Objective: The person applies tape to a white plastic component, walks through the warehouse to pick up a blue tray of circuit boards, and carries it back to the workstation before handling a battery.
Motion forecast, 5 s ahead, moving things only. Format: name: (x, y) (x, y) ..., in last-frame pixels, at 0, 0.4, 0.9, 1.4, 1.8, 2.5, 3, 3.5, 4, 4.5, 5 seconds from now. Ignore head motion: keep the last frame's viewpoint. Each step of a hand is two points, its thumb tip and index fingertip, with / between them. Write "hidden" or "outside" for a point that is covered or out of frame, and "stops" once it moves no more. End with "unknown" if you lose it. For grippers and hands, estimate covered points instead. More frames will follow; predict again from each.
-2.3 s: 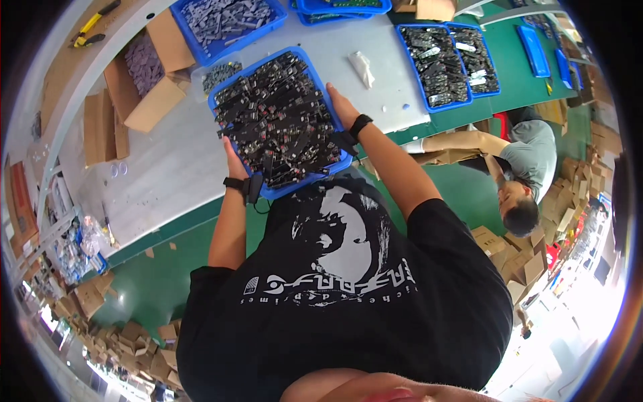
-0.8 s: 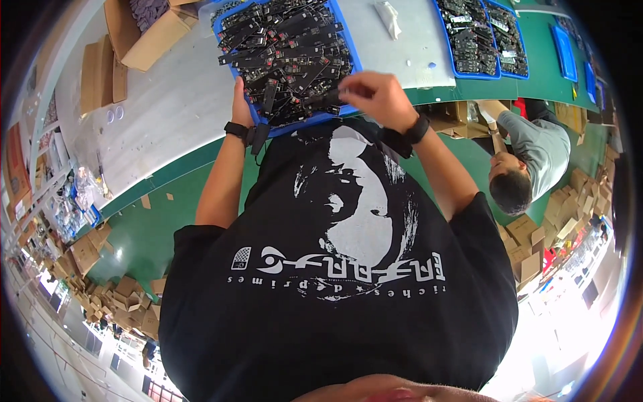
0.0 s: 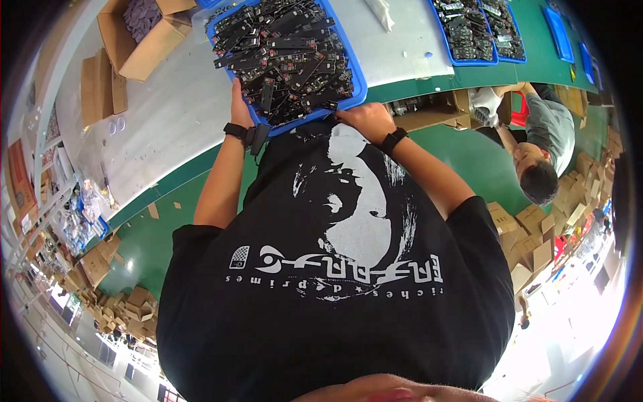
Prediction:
blue tray of circuit boards: (287, 58) (287, 57) (281, 57) (285, 55) (285, 55) (260, 72) (184, 182) (167, 254) (153, 282) (137, 298) (131, 304)
stacked pair of blue trays of circuit boards: hidden hidden hidden hidden hidden hidden hidden hidden (163, 278) (144, 292) (134, 300)
black circuit board: hidden (331, 118) (330, 78) hidden hidden hidden hidden hidden hidden hidden hidden
left hand: (237, 79)/(256, 73) (238, 77)/(258, 71) (231, 78)/(256, 70) (219, 65)/(248, 57) (222, 66)/(244, 62) (201, 102)/(225, 88) (162, 208)/(172, 189) (172, 275)/(171, 261) (165, 300)/(162, 288) (147, 309)/(143, 301) (141, 313)/(138, 306)
right hand: (343, 121)/(349, 120) (346, 119)/(343, 115) (334, 89)/(339, 77) (353, 22)/(343, 36) (339, 24)/(323, 37) (311, 25)/(292, 41) (175, 139)/(174, 150) (142, 236)/(149, 242) (134, 272)/(140, 276) (123, 293)/(128, 296) (120, 301)/(125, 303)

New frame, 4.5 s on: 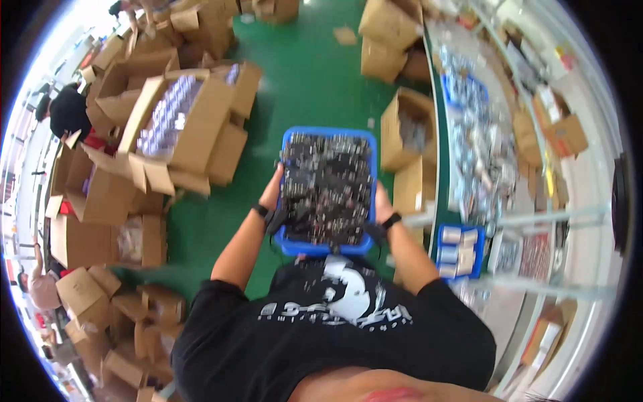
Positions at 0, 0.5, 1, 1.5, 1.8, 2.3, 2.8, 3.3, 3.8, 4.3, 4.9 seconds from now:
blue tray of circuit boards: (327, 188) (312, 59) (323, 6) outside outside outside outside outside outside outside outside
stacked pair of blue trays of circuit boards: (323, 247) (314, 95) (321, 23) outside outside outside outside outside outside outside outside
left hand: (282, 166)/(304, 173) (280, 51)/(294, 58) outside/(311, 5) outside outside outside outside unknown
right hand: (368, 177)/(352, 179) (341, 48)/(328, 50) (342, 3)/(334, 3) outside outside outside outside outside outside outside outside

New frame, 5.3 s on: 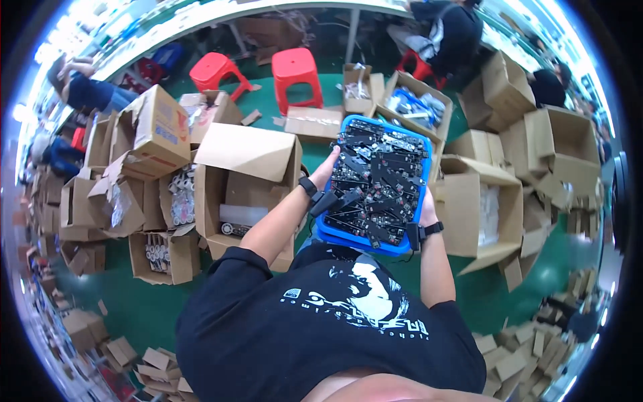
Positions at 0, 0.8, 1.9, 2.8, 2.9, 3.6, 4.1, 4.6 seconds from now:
blue tray of circuit boards: (377, 183) (354, 66) (269, 37) (203, 23) (202, 22) (205, 13) stops
stacked pair of blue trays of circuit boards: (360, 248) (352, 112) (292, 63) (210, 39) (209, 38) hidden hidden hidden
left hand: (338, 146)/(356, 157) (324, 48)/(341, 57) (234, 39)/(249, 38) (179, 29)/(190, 28) (179, 27)/(190, 26) (186, 17)/(193, 19) (187, 15)/(192, 19) (182, 24)/(186, 28)
right hand: (419, 181)/(404, 178) (392, 62)/(379, 63) (289, 18)/(281, 24) (221, 7)/(215, 13) (220, 7)/(214, 12) (222, 3)/(215, 5) (226, 12)/(220, 14) (222, 6)/(224, 9)

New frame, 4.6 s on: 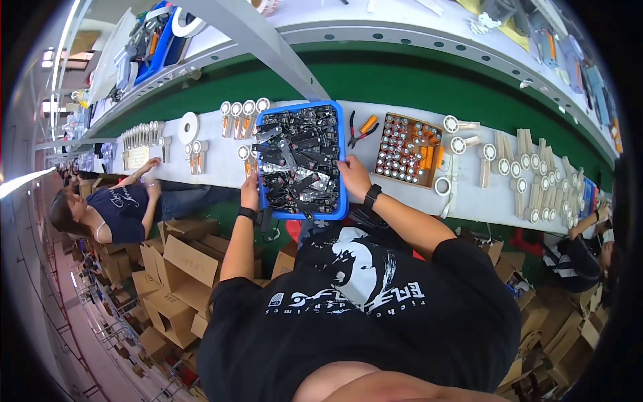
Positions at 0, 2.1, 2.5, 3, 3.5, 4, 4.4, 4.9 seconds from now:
blue tray of circuit boards: (298, 159) (257, 142) (251, 117) (243, 86) (249, 79) (245, 79) (246, 65) hidden
left hand: (254, 175)/(262, 174) (231, 168)/(234, 165) (227, 139)/(230, 135) (221, 108)/(224, 105) (215, 96)/(217, 95) (212, 94)/(216, 93) (213, 66)/(217, 64) (192, 137)/(197, 135)
right hand: (342, 162)/(345, 164) (302, 120)/(301, 119) (288, 99)/(286, 94) (279, 82)/(276, 73) (346, 185)/(351, 189) (407, 254)/(410, 261) (406, 245)/(406, 253) (465, 219)/(465, 221)

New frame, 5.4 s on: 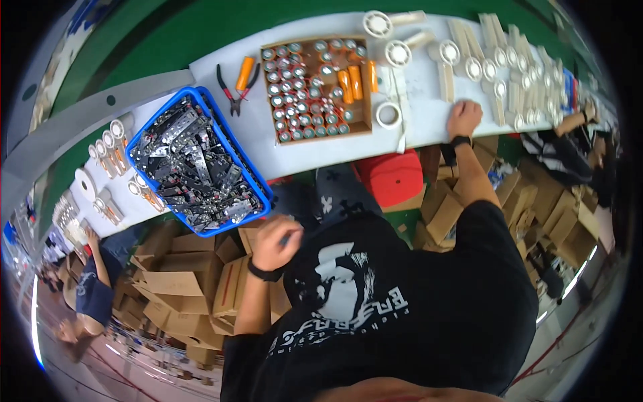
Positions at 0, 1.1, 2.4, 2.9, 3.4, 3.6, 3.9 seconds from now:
left hand: (293, 229)/(291, 230) (339, 151)/(334, 151) (313, 150)/(314, 150) (312, 150)/(313, 149) (312, 151)/(314, 149) (310, 150)/(312, 148) (314, 156)/(316, 154)
right hand: (461, 103)/(462, 103) (466, 101)/(467, 104) (461, 115)/(462, 119) (462, 118)/(462, 121) (462, 119)/(462, 122) (462, 118)/(462, 122) (457, 135)/(458, 139)

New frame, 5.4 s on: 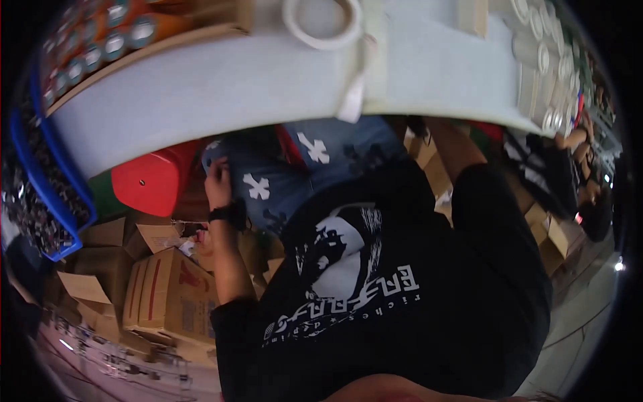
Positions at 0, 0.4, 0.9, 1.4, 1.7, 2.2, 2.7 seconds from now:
left hand: (227, 167)/(227, 161) (219, 154)/(217, 148) (223, 200)/(225, 196) (230, 199)/(228, 193) (270, 264)/(276, 254) outside/(298, 399) unknown
right hand: (409, 100)/(409, 104) (410, 92)/(405, 91) (375, 78)/(370, 77) (409, 137)/(404, 135) (467, 224)/(464, 224) unknown

